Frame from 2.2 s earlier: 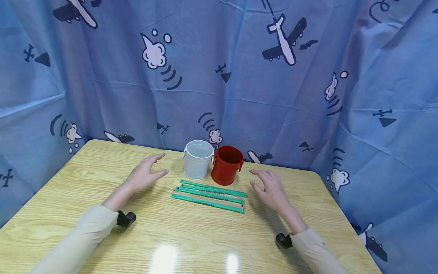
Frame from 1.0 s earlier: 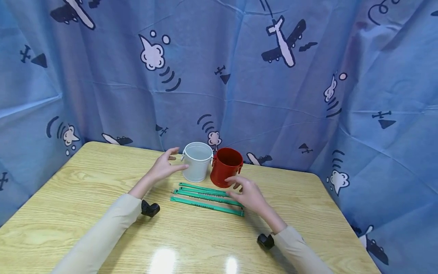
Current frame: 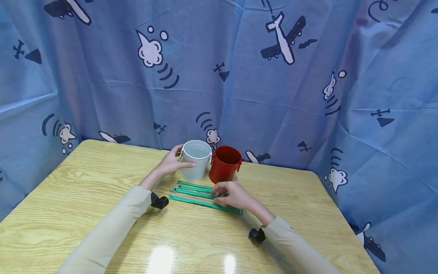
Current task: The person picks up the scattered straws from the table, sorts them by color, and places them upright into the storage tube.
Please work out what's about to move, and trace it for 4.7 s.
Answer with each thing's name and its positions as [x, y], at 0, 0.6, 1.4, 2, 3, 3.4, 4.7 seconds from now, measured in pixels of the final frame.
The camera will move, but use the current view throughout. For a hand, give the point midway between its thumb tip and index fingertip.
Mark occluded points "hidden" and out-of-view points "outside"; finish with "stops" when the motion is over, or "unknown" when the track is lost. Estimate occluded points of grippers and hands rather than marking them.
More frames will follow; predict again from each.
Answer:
tan paper-wrapped straw: [205, 200] [206, 201] [204, 203] [205, 203] [214, 191] [214, 180] [221, 144]
right hand: [220, 197] [217, 202] [212, 203] [216, 203] [225, 193] [226, 184] [227, 147]

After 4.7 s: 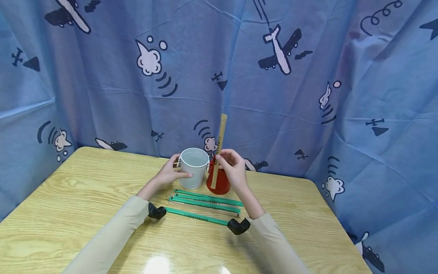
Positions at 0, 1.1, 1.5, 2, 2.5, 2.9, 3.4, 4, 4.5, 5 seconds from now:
tan paper-wrapped straw: [219, 151] [217, 138] [215, 137] [203, 144] [198, 144] stops
right hand: [225, 154] [221, 141] [219, 141] [209, 152] [205, 154] [207, 154] [203, 163] [207, 181] [208, 193] [209, 202]

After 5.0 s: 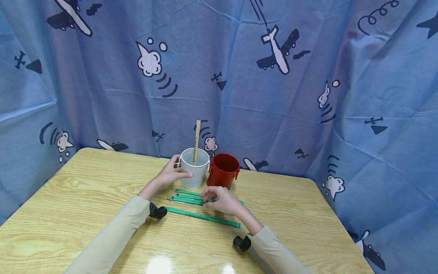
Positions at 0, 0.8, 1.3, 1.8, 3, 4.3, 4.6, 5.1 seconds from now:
tan paper-wrapped straw: [203, 205] [203, 208] [202, 207] [202, 206] [203, 208] [209, 193] [205, 184] [204, 168]
right hand: [210, 201] [211, 207] [210, 208] [209, 209] [209, 209] [214, 192] [212, 184] [212, 168]

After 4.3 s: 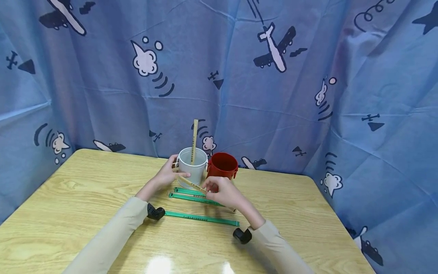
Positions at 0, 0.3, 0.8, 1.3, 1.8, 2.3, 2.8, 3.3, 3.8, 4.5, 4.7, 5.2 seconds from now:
tan paper-wrapped straw: [207, 193] [203, 183] [202, 167] [202, 149] [203, 139] [200, 134] [192, 141] [188, 144] stops
right hand: [212, 192] [210, 184] [210, 168] [212, 152] [211, 139] [209, 136] [201, 142] [197, 149] [197, 154] [196, 156] [196, 158] [200, 168]

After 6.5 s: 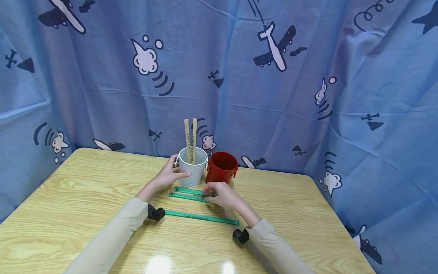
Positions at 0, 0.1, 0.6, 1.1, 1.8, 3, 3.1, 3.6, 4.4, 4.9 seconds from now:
tan paper-wrapped straw: [204, 196] [204, 196] [204, 197] [204, 198] [205, 198] [205, 173] [206, 170] [204, 153] [212, 131] [204, 138]
right hand: [212, 196] [211, 198] [212, 196] [211, 198] [212, 196] [215, 176] [215, 172] [212, 156] [217, 136] [211, 142]

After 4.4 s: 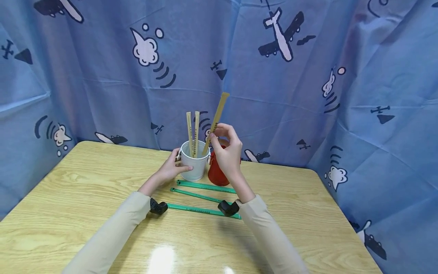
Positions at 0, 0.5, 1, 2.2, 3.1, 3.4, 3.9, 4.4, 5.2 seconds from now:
tan paper-wrapped straw: [214, 126] [206, 132] [204, 131] [198, 135] stops
left hand: [195, 157] [195, 156] [195, 157] [195, 157] [193, 157] [187, 161] [193, 182] [204, 201] [208, 209]
right hand: [220, 131] [214, 137] [210, 142] [210, 146] [230, 154] [236, 156] [238, 159] stops

